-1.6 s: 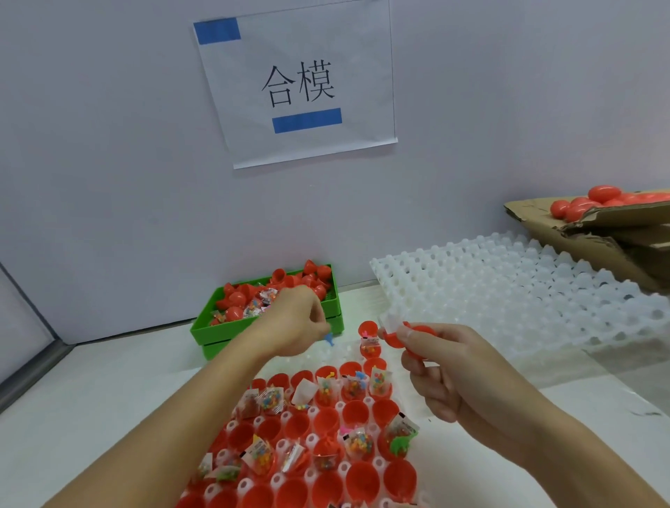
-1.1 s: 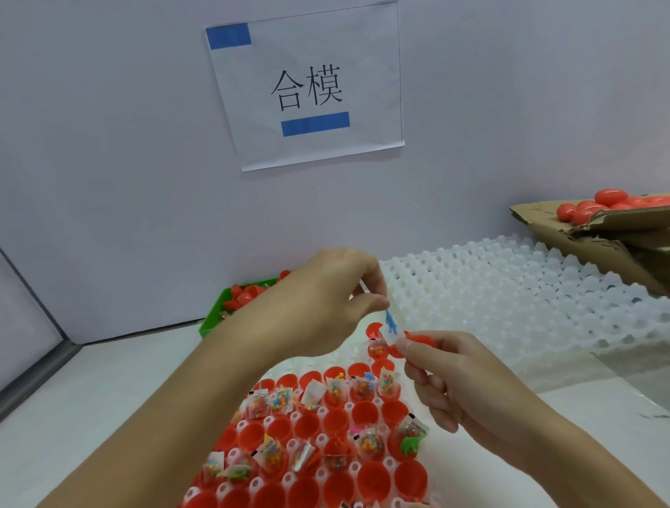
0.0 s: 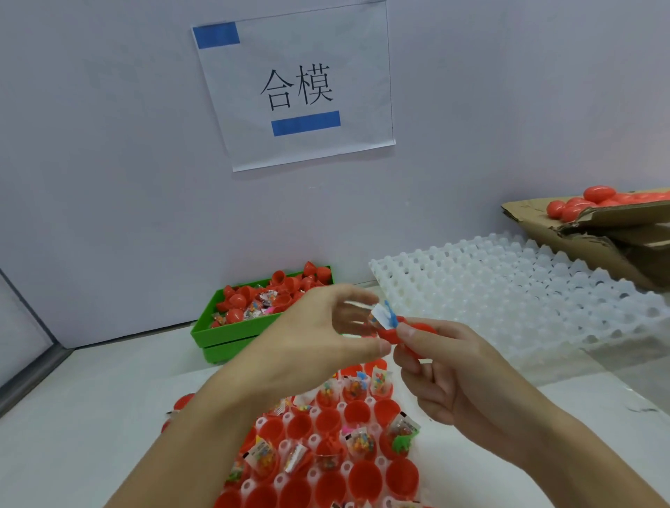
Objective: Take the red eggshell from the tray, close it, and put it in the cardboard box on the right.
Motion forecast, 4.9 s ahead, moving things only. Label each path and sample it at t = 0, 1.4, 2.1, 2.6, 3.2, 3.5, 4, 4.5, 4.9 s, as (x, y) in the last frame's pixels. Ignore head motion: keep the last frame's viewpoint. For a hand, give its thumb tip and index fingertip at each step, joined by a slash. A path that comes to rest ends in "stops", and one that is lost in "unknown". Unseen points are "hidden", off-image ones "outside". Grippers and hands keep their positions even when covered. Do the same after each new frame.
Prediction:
red plastic eggshell: (404, 332) (379, 337) (389, 331) stops
left hand: (388, 342)/(391, 300) (391, 350)/(402, 313) (389, 332)/(400, 334) (392, 343)/(398, 336) (390, 330)/(400, 327) (386, 335)/(397, 325) (392, 334)/(390, 314) (391, 339)/(388, 311) (392, 348)/(392, 307)
right hand: (388, 335)/(380, 356) (389, 336)/(380, 328) (397, 331)/(386, 326) (395, 335)/(384, 326) (392, 336)/(384, 327) (389, 340)/(382, 332) (390, 342)/(386, 329) (396, 340)/(390, 327) (402, 333)/(389, 322)

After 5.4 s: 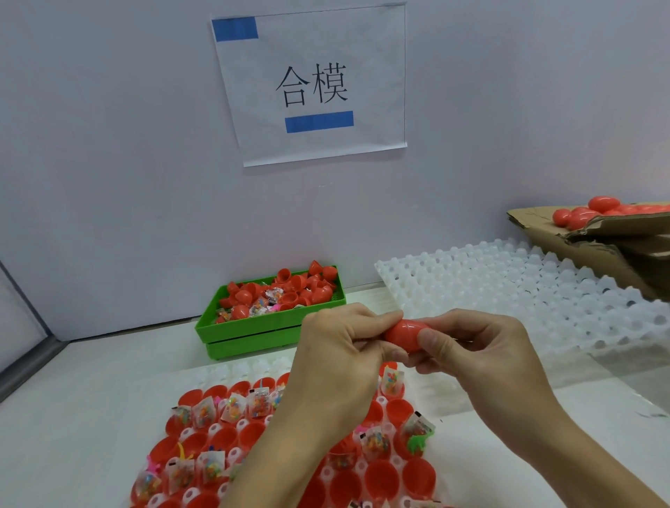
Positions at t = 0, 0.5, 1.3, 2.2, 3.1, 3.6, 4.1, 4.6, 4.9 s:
red plastic eggshell: (406, 335) (394, 338) (405, 345) (309, 304) (296, 287) (306, 282) (410, 289) hidden hidden
left hand: (388, 338)/(406, 309) (403, 340)/(409, 347) (411, 354)/(444, 352) (338, 317)/(314, 301) (324, 297)/(306, 270) (327, 293)/(312, 260) (367, 279)/(356, 250) (342, 277)/(345, 266) (325, 284)/(330, 287)
right hand: (421, 337)/(406, 329) (408, 333)/(384, 341) (410, 326)/(376, 334) (439, 309)/(423, 292) (290, 285)/(294, 268) (304, 293)/(303, 269) (413, 286)/(405, 294) (457, 279)/(445, 272) (394, 289)/(378, 289)

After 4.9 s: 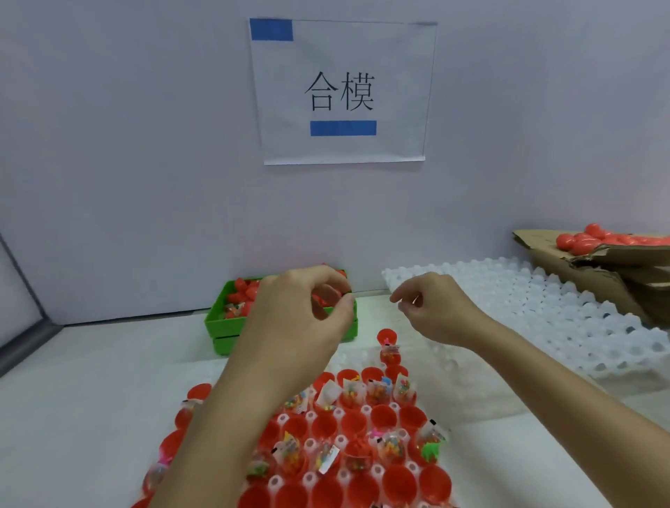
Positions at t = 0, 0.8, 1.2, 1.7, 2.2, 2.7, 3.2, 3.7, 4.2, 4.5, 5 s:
red plastic eggshell: (388, 347) (361, 342) (364, 345) (385, 334) (393, 332) (397, 331) (396, 331) (405, 324) stops
left hand: (355, 290)/(359, 293) (376, 372)/(348, 325) (369, 350)/(358, 340) (394, 348)/(374, 329) (394, 345)/(383, 326) (393, 339)/(392, 321) (407, 340)/(399, 305) (407, 340)/(400, 308) (404, 338)/(401, 302) (393, 339)/(408, 317) (401, 330)/(401, 303)
right hand: (406, 299)/(390, 297) (381, 326)/(377, 336) (372, 326)/(367, 331) (410, 333)/(395, 320) (418, 334)/(403, 320) (417, 335)/(406, 312) (403, 341)/(398, 312) (412, 336)/(412, 307) (423, 330)/(416, 304) (420, 333)/(416, 316) (423, 333)/(417, 310)

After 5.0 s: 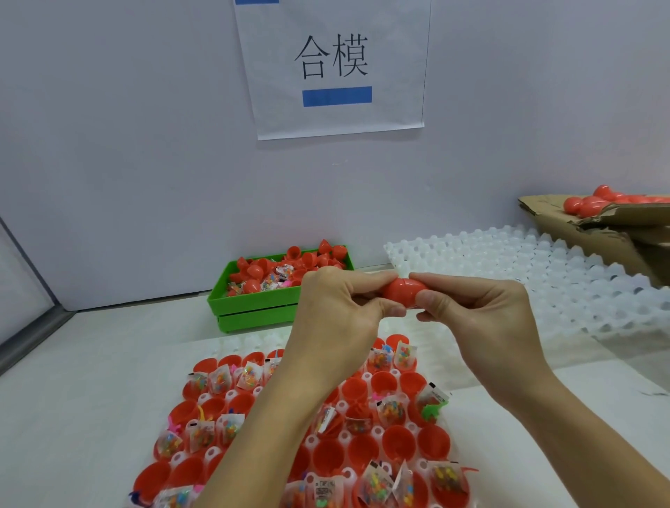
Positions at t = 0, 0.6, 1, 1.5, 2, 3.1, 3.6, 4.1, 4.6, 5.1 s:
red plastic eggshell: (404, 292) (401, 307) (403, 297) (402, 298) (402, 306) (405, 306) (406, 304) (412, 295) (404, 306) (419, 290)
left hand: (399, 295)/(398, 268) (381, 304)/(400, 291) (390, 302)/(404, 280) (390, 301)/(403, 286) (378, 301)/(395, 299) (392, 307)/(403, 314) (406, 309)/(411, 307) (421, 311)/(420, 283) (401, 311)/(412, 305) (426, 300)/(431, 275)
right hand: (419, 294)/(413, 272) (406, 309)/(404, 289) (421, 298)/(411, 278) (411, 298)/(409, 278) (408, 304)/(406, 288) (410, 302)/(409, 285) (417, 299)/(410, 284) (433, 294)/(421, 276) (410, 306)/(407, 286) (435, 288)/(424, 271)

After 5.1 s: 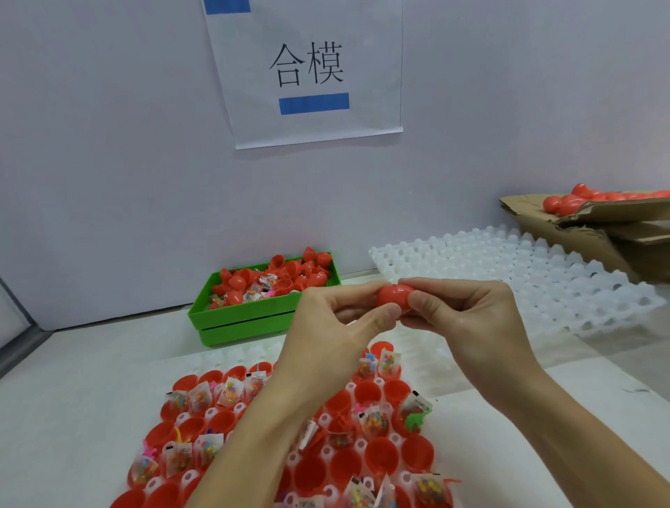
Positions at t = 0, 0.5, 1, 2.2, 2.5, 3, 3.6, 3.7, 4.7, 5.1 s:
red plastic eggshell: (396, 297) (392, 296) (389, 305) (392, 304) (389, 306) (390, 311) (399, 293) (399, 293) (395, 295) (396, 298)
left hand: (404, 308)/(407, 282) (391, 307)/(389, 277) (381, 313)/(391, 286) (386, 314)/(391, 279) (381, 313)/(389, 286) (367, 309)/(388, 291) (406, 296)/(410, 274) (402, 301)/(415, 274) (406, 305)/(402, 276) (402, 312)/(395, 273)
right hand: (411, 295)/(400, 278) (409, 302)/(401, 275) (399, 306)/(395, 286) (401, 310)/(397, 283) (399, 312)/(394, 287) (398, 315)/(390, 292) (417, 281)/(399, 280) (418, 279)/(397, 281) (409, 287)/(399, 272) (414, 291)/(402, 274)

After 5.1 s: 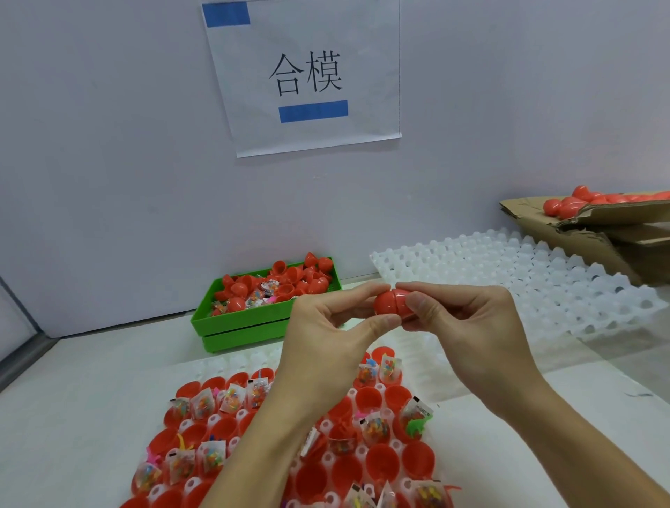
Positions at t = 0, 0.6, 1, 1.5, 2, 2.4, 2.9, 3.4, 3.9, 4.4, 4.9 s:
red plastic eggshell: (395, 305) (389, 314) (383, 318) (393, 321) (400, 310) (402, 304) (401, 295) (395, 298) (395, 302) stops
left hand: (400, 319)/(393, 280) (380, 319)/(393, 300) (370, 311)/(387, 296) (425, 355)/(412, 287) (427, 338)/(423, 280) (402, 315)/(415, 275) (407, 317)/(402, 266) (394, 310)/(395, 272) (388, 312)/(396, 278) (385, 313)/(395, 280) (381, 315)/(389, 281)
right hand: (412, 298)/(399, 281) (394, 308)/(386, 293) (385, 315)/(365, 305) (390, 329)/(368, 304) (394, 317)/(384, 284) (403, 313)/(384, 272) (413, 299)/(401, 270) (417, 298)/(401, 271) (409, 302)/(399, 274) (411, 301)/(402, 275) (404, 305)/(396, 280)

